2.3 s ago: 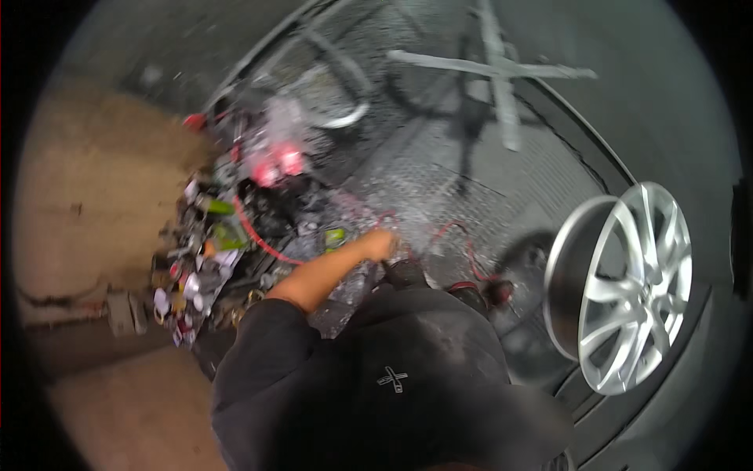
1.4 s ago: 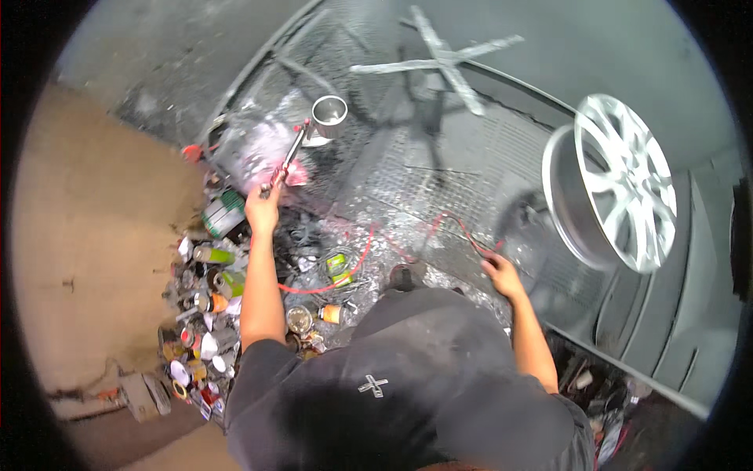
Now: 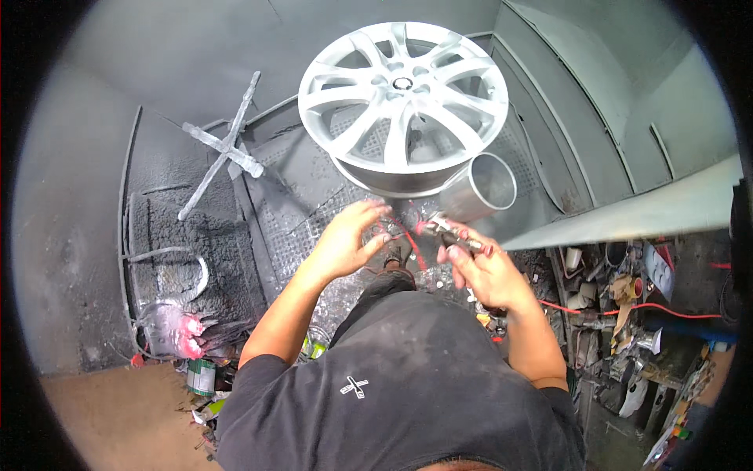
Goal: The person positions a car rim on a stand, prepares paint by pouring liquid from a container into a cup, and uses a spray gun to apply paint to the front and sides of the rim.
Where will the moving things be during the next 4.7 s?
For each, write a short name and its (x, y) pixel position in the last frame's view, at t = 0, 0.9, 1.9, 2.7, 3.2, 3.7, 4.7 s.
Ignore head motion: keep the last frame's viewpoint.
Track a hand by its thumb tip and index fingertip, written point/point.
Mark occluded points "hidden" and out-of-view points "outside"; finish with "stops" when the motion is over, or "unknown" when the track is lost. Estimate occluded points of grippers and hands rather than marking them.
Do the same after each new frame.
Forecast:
metal spray gun with cup: (459, 218) (469, 78) (488, 158) (430, 140) (406, 102) (491, 89) (452, 137)
silver car rim: (402, 100) (406, 103) (402, 100) (401, 100) (404, 104) (410, 127) (400, 100)
red air hose: (414, 250) (436, 170) (454, 193) hidden hidden hidden (419, 184)
left hand: (386, 242)/(388, 215) (379, 119)/(385, 90) (406, 190)/(410, 162) (368, 182)/(390, 161) (318, 128)/(311, 95) (408, 37)/(385, 23) (380, 163)/(382, 128)
right hand: (449, 251)/(437, 229) (450, 94)/(448, 89) (478, 183)/(472, 169) (434, 162)/(418, 153) (407, 120)/(391, 114) (472, 101)/(474, 96) (440, 162)/(435, 146)

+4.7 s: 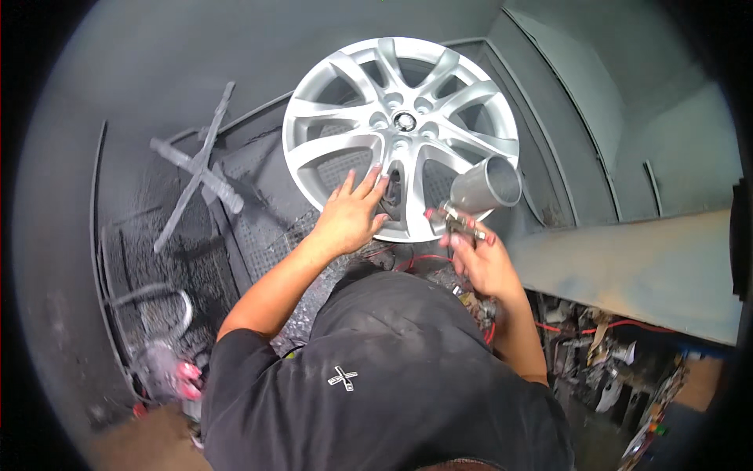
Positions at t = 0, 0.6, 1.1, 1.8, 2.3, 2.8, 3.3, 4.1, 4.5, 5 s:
metal spray gun with cup: (467, 208) (458, 279) (522, 217) (183, 351) (182, 373) (143, 343) (153, 358) stops
silver car rim: (401, 135) (382, 128) stops
metal can with lime green label: hidden (242, 441) (242, 441) (242, 441) (242, 441) (242, 441) (242, 441) (236, 455) (231, 421) (250, 371)
red air hose: (429, 259) (395, 286) (382, 331) (266, 390) (255, 398) (266, 403) (265, 414) (252, 426) stops
left hand: (381, 219)/(384, 178) (400, 369)/(415, 353) (329, 392)/(336, 381) (316, 440)/(320, 443) (276, 423)/(279, 423) (340, 432)/(342, 430) (296, 432)/(298, 432) (243, 450)/(243, 457) (244, 432)/(234, 432) (258, 446)/(262, 443)
right hand: (454, 238)/(447, 213) (448, 306)/(437, 280) (478, 241)/(481, 229) (198, 371)/(199, 366) (200, 391)/(195, 384) (140, 367)/(149, 358) (166, 381)/(155, 364) (261, 428)/(245, 423) (257, 420)/(223, 395) (267, 383)/(239, 345)

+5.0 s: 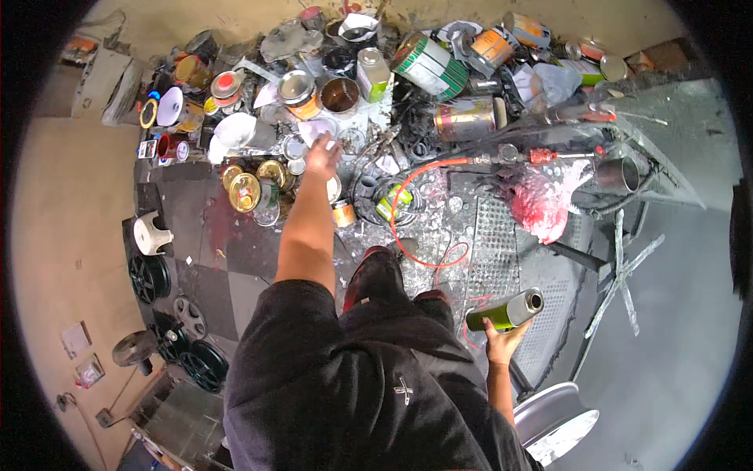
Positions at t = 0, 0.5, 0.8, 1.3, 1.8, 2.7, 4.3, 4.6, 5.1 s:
metal can with lime green label: (506, 312) (558, 299) (620, 288) (664, 246) (669, 221) (678, 218) (383, 214) (356, 156) (341, 130)
white paper cone filter: (315, 132) (444, 150) (664, 205) (654, 177) (646, 172) (647, 175) (640, 168) stops
left hand: (327, 133)/(324, 131) (402, 168)/(403, 161) (613, 197)/(622, 196) (627, 170)/(633, 169) (618, 182)/(625, 181) (624, 199)/(629, 197) (398, 238)/(382, 200) (362, 176)/(344, 151) (353, 146)/(328, 135)
right hand: (483, 321)/(530, 309) (521, 313)/(575, 299) (586, 307)/(639, 275) (645, 276)/(682, 225) (657, 251)/(682, 188) (670, 248)/(689, 186) (416, 264)/(448, 214) (433, 303)/(440, 287) (443, 362)/(446, 356)

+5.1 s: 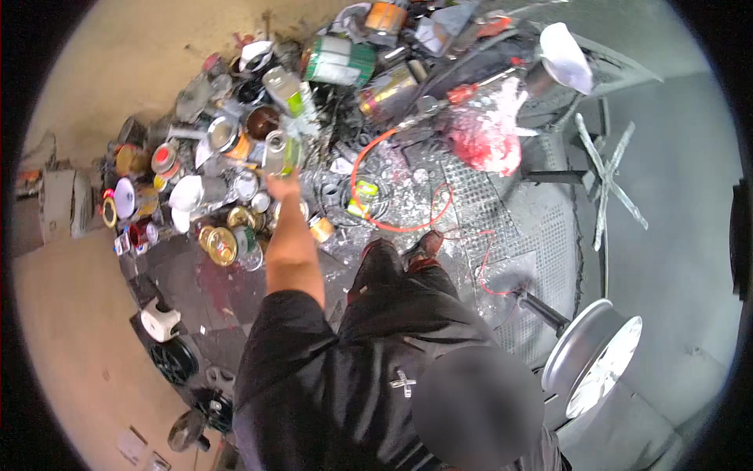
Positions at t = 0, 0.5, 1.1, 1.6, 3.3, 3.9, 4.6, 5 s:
metal spray gun with cup: (527, 75) (527, 75) (563, 118) (506, 188) (562, 330) (570, 450) (598, 441) (583, 464)
white paper cone filter: (565, 59) (565, 59) (610, 107) (561, 178) hidden hidden hidden hidden
red air hose: (359, 200) (359, 200) (489, 252) (457, 285) (514, 315) (529, 412) (582, 419) (544, 409)
left hand: (298, 164)/(272, 163) (411, 111)/(403, 95) (487, 182)/(476, 169) (459, 239)/(463, 210) (296, 210)/(290, 216) (456, 313)/(450, 304) (572, 374)/(571, 374) (539, 381)/(528, 381)
right hand: (466, 331)/(468, 323) (461, 263)/(468, 254) (532, 121)/(539, 122) (487, 209)/(486, 189) (524, 327)/(531, 323) (547, 434)/(556, 430) (579, 427)/(587, 424) (556, 451)/(552, 453)

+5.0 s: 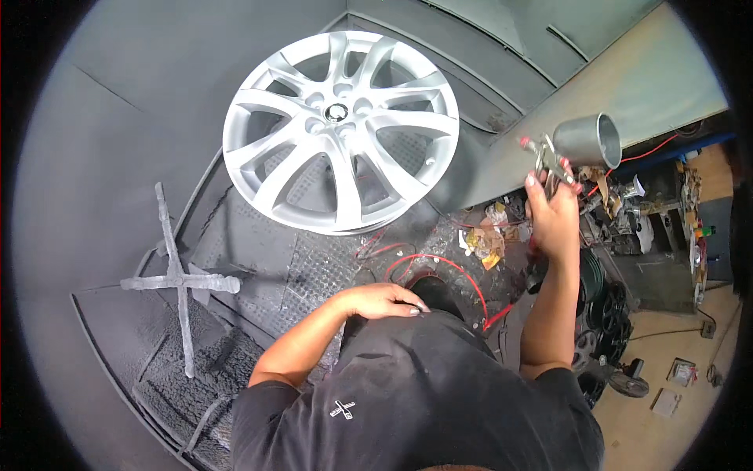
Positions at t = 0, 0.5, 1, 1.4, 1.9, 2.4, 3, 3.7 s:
metal spray gun with cup: (562, 153) (472, 228) (421, 254) (368, 259) (319, 230) (334, 209) (376, 184) (367, 183)
silver car rim: (340, 127) (340, 127) (340, 127) (340, 127) (340, 127) (340, 127) (325, 177) (369, 185)
red air hose: (453, 265) (519, 322) (477, 216) (446, 199) (406, 186) (399, 193) (409, 200) (404, 198)
left hand: (415, 316)/(425, 313) (462, 245)/(454, 224) (439, 248)/(411, 237) (374, 252)/(359, 249) (312, 223)/(301, 217) (286, 223)/(262, 226) (297, 233)/(282, 232) (360, 252)/(331, 236)
right hand: (528, 181)/(534, 175) (471, 255)/(467, 242) (438, 274)/(431, 268) (388, 268)/(379, 268) (337, 242)/(326, 233) (343, 225)/(336, 216) (378, 195)/(369, 193) (370, 197)/(361, 194)

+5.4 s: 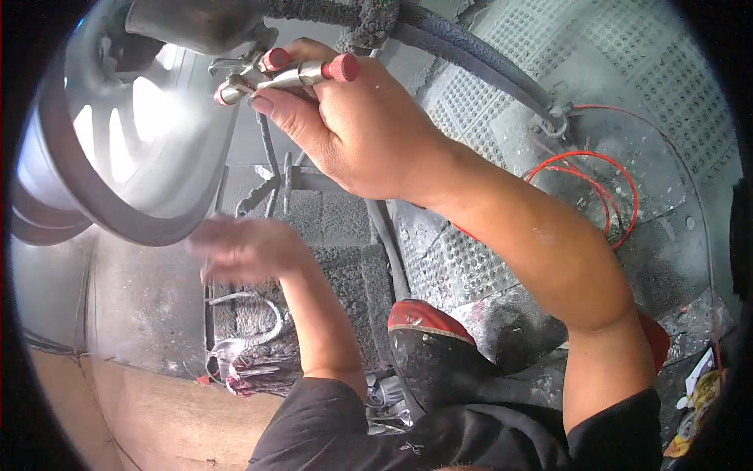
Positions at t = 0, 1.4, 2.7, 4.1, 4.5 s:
metal spray gun with cup: (247, 59) (254, 62) (240, 104) (264, 104) (261, 93)
silver car rim: (118, 124) (121, 140) (111, 109) (120, 135) (114, 125)
red air hose: (600, 159) (598, 176) (637, 163) (598, 153) (604, 145)
left hand: (204, 288)/(183, 231) (229, 415)/(148, 331) (190, 285)/(182, 227) (209, 247)/(202, 210) (204, 285)/(184, 230)
right hand: (259, 106)/(265, 79) (265, 108)/(269, 85) (269, 152)/(277, 127) (290, 148)/(296, 118) (287, 145)/(296, 117)

